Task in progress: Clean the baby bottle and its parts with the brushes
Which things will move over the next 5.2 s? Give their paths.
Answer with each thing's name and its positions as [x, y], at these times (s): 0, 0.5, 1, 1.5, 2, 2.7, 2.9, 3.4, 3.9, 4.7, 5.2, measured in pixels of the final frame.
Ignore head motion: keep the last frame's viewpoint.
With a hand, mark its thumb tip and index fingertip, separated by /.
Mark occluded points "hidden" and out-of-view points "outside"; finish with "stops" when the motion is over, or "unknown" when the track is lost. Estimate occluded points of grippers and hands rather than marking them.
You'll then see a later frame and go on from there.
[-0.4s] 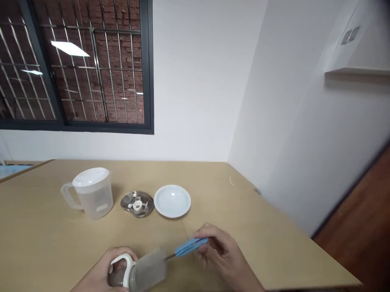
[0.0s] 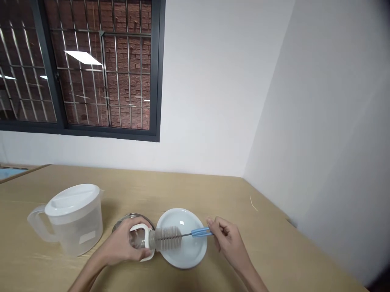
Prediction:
clear baby bottle with white handles: [141, 240] [139, 242] [135, 259] [133, 260] [133, 259] [134, 261] [135, 260] [137, 261] [135, 259] [136, 260] [139, 263]
bottle brush with blue handle: [183, 235] [180, 236] [179, 253] [180, 257] [179, 254] [180, 254] [178, 255] [180, 255] [179, 249] [181, 250] [184, 251]
left hand: [145, 255]/[149, 233] [147, 253]/[148, 238] [140, 273]/[145, 248] [138, 274]/[143, 253] [139, 271]/[144, 255] [141, 275]/[145, 257] [141, 272]/[145, 255] [142, 275]/[146, 257] [141, 270]/[143, 257] [143, 273]/[145, 258] [144, 278]/[149, 254]
right hand: [209, 221]/[218, 239] [200, 232]/[199, 228] [203, 240]/[206, 254] [204, 248]/[208, 259] [202, 249]/[201, 245] [206, 240]/[207, 250] [204, 243]/[202, 243] [204, 239]/[211, 258] [204, 241]/[203, 238] [205, 244]/[204, 234] [207, 233]/[218, 252]

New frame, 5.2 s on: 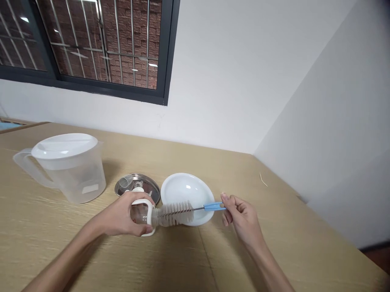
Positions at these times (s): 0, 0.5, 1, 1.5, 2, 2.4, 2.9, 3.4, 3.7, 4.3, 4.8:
clear baby bottle with white handles: [142, 215] [140, 212] [141, 213] [140, 212] [141, 213] [139, 212] [138, 209] [139, 211] [138, 210] [135, 199] [135, 200]
bottle brush with blue handle: [192, 210] [191, 205] [193, 209] [192, 208] [194, 208] [192, 206] [193, 208] [193, 209] [193, 208] [186, 187] [186, 189]
left hand: [147, 229]/[153, 208] [146, 225]/[150, 207] [148, 226]/[152, 206] [150, 223]/[151, 207] [149, 225]/[153, 206] [149, 224]/[152, 205] [147, 222]/[150, 202] [148, 222]/[151, 204] [148, 220]/[150, 201] [148, 208]/[147, 195] [148, 208]/[148, 194]
right hand: [222, 195]/[230, 214] [223, 200]/[218, 197] [224, 196]/[230, 215] [223, 201]/[221, 195] [226, 197]/[228, 213] [225, 198]/[221, 201] [229, 199]/[228, 212] [223, 197]/[224, 214] [241, 192]/[229, 202] [227, 197]/[227, 180] [224, 197]/[224, 185]

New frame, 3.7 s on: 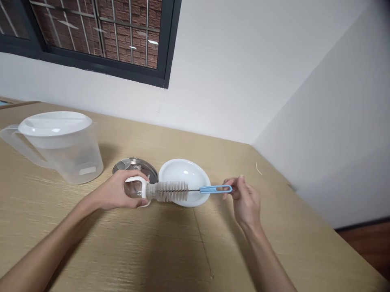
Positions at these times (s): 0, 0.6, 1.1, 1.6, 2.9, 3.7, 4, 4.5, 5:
clear baby bottle with white handles: [136, 191] [133, 181] [133, 181] [133, 182] [133, 182] [132, 181] [132, 181] [133, 182] hidden
bottle brush with blue handle: [191, 191] [185, 171] [185, 173] [184, 173] [183, 173] [184, 171] [184, 172] [183, 173] hidden
left hand: [146, 201]/[148, 184] [146, 189]/[145, 177] [146, 189]/[146, 177] [148, 187]/[145, 176] [144, 190]/[146, 177] stops
right hand: [240, 177]/[226, 186] [225, 182]/[227, 166] [223, 181]/[223, 170] [231, 182]/[231, 172] [240, 189]/[244, 182] [229, 197]/[241, 193] [227, 202]/[240, 197] [227, 203]/[238, 198] [233, 209]/[238, 196]

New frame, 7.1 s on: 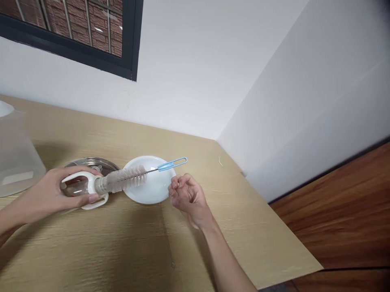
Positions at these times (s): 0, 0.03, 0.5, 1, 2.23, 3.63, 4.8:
clear baby bottle with white handles: hidden hidden [82, 188] [85, 198] hidden [88, 197] [91, 198]
bottle brush with blue handle: hidden hidden [146, 173] [149, 189] [150, 190] [148, 187] [147, 188]
right hand: [173, 202]/[182, 189] [173, 202]/[182, 189] [181, 184]/[188, 176] [177, 181]/[176, 175] [181, 177]/[183, 189] [174, 183]/[174, 179] [174, 181]/[173, 180]

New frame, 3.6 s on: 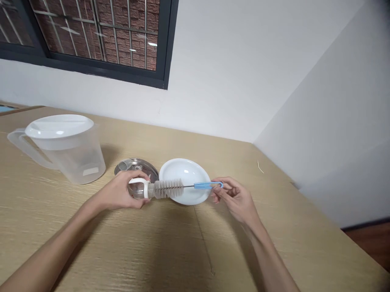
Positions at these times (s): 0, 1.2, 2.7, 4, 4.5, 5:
right hand: [214, 186]/[212, 182] [214, 184]/[211, 183] [216, 184]/[215, 178] [216, 180]/[222, 200] [210, 186]/[209, 182] [212, 185]/[211, 192]

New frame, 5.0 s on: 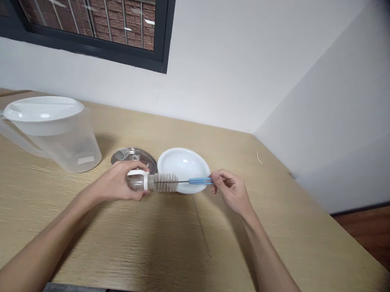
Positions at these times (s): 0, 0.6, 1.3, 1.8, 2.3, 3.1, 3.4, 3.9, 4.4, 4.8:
clear baby bottle with white handles: [138, 182] [137, 182] [139, 182] [140, 182] [135, 179] [136, 179] [139, 179] [137, 174] [135, 169] [137, 169]
bottle brush with blue handle: [182, 182] [184, 180] [188, 181] [191, 180] [186, 177] [189, 175] [190, 177] [196, 173] [218, 156] [221, 160]
left hand: [144, 191]/[148, 174] [144, 191]/[149, 174] [146, 191]/[150, 175] [145, 190]/[150, 174] [143, 189]/[146, 175] [144, 190]/[146, 174] [146, 189]/[149, 172] [145, 181]/[145, 166] [146, 177]/[144, 159] [146, 177]/[143, 153]
right hand: [213, 175]/[211, 182] [218, 172]/[219, 190] [218, 169]/[216, 184] [218, 166]/[221, 187] [216, 176]/[211, 169] [220, 170]/[214, 172] [219, 168]/[215, 178] [222, 165]/[220, 173] [240, 161]/[239, 166] [236, 164]/[234, 168]

